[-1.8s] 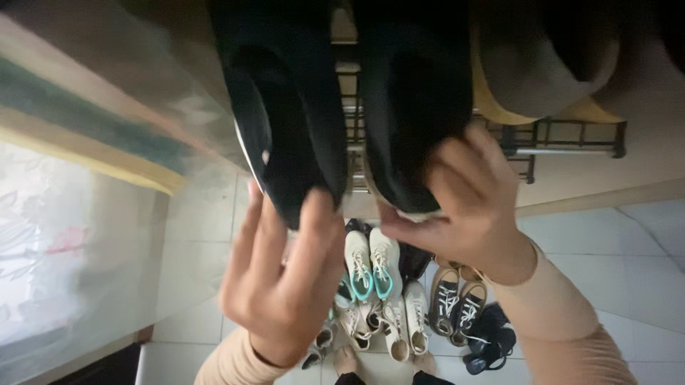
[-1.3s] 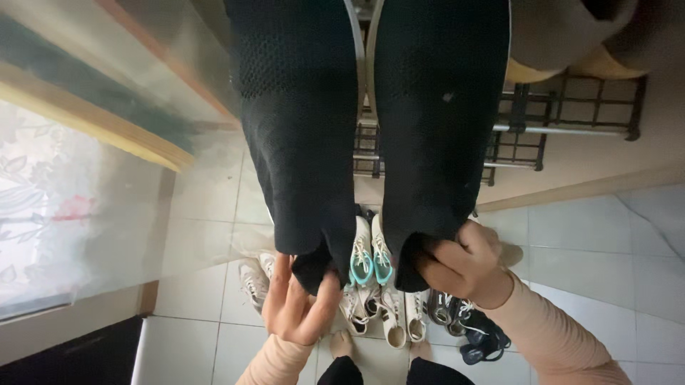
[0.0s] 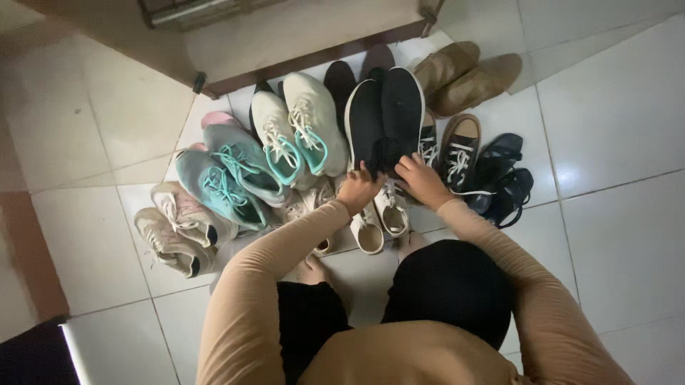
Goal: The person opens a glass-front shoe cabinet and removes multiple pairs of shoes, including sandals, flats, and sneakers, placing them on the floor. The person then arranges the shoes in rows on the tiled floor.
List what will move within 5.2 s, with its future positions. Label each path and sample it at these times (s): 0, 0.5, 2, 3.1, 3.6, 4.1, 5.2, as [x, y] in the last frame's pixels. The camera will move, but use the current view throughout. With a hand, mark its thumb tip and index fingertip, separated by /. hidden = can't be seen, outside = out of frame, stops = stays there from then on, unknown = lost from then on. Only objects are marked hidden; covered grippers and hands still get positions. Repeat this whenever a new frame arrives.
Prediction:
black slip-on shoe: [366, 126] [404, 95] stops
black slip-on shoe: [402, 115] [437, 88] stops
beige embroidered loafer: hidden hidden hidden [420, 51] [452, 134] [485, 113] [485, 113]
beige embroidered loafer: hidden hidden hidden [473, 75] [486, 149] [503, 124] [503, 124]
left hand: [370, 181]/[380, 168] [376, 27]/outside unknown
right hand: [400, 183]/[400, 172] [459, 37]/[464, 13] unknown

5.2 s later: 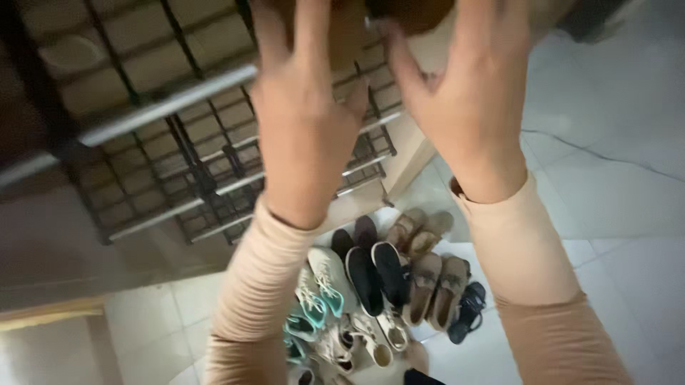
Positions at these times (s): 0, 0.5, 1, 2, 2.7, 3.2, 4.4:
brown lace-up boot: [321, 27] [277, 100] [316, 204] [502, 316] [500, 322] stops
brown lace-up boot: [417, 13] [377, 88] [403, 189] [533, 321] [557, 321] [459, 322] hidden
left hand: [343, 90]/[318, 11] [320, 163]/[318, 160] [350, 309]/[343, 322] [507, 364]/[519, 355] [463, 345]/[480, 332] outside outside
right hand: [406, 47]/outside [377, 138]/[386, 115] [412, 272]/[446, 301] [529, 369]/[547, 354] [547, 364]/[567, 370] [387, 324]/[390, 319] [312, 382]/[298, 383]

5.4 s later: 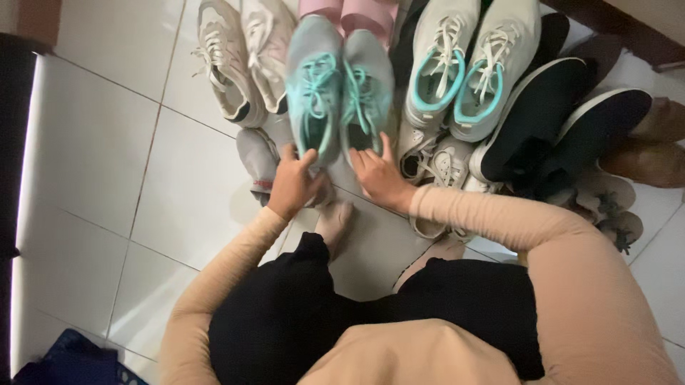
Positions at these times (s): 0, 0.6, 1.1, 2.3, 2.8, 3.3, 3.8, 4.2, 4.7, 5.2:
white sneaker with turquoise collar: [441, 59] [441, 59] [441, 59] [429, 47] [477, 53] [514, 81] [530, 79] [548, 68] [591, 72] outside
white sneaker with turquoise collar: [496, 66] [496, 66] [496, 66] [504, 68] [590, 105] [625, 144] [661, 146] outside outside outside
gray and teal sneaker: [316, 86] [329, 72] [429, 182] stops
gray and teal sneaker: [366, 94] [389, 92] stops
left hand: [323, 173]/[316, 155] [334, 148]/[327, 124] [380, 137]/[385, 110] [395, 144]/[409, 122] [409, 168]/[436, 156] [426, 205]/[451, 202] [429, 215]/[462, 217] [431, 224]/[470, 229] [440, 251]/[491, 258] [484, 300]/[552, 315]
right hand: [365, 175]/[354, 148] [402, 131]/[401, 112] [453, 128]/[452, 110] [461, 155]/[468, 142] [503, 209]/[514, 193] [511, 240]/[518, 238] [521, 255]/[533, 253] [526, 263]/[538, 261] [547, 292]/[565, 288] [571, 313]/[609, 335]

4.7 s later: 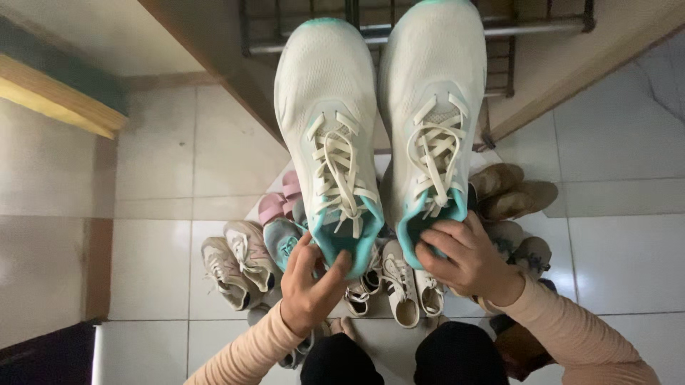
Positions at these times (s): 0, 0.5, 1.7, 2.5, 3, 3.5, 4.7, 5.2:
black slip-on shoe: [401, 151] [401, 151] [401, 151] [401, 151] [401, 151] [401, 151] [394, 175] [378, 157]
black slip-on shoe: [447, 166] [447, 166] [447, 166] [447, 166] [447, 166] [447, 166] [425, 169] [421, 152]
white sneaker with turquoise collar: [331, 144] [336, 134] outside outside hidden hidden hidden hidden
white sneaker with turquoise collar: [433, 128] [456, 126] outside outside hidden hidden hidden hidden
left hand: [338, 266]/[347, 251] [346, 275]/[353, 258] [258, 68]/outside [251, 16]/outside [312, 133]/[287, 99] [369, 188]/[373, 172] [390, 220]/[391, 209] [373, 217]/[371, 212]
right hand: [418, 258]/[418, 248] [424, 261]/[431, 260] [401, 36]/[403, 9] unknown

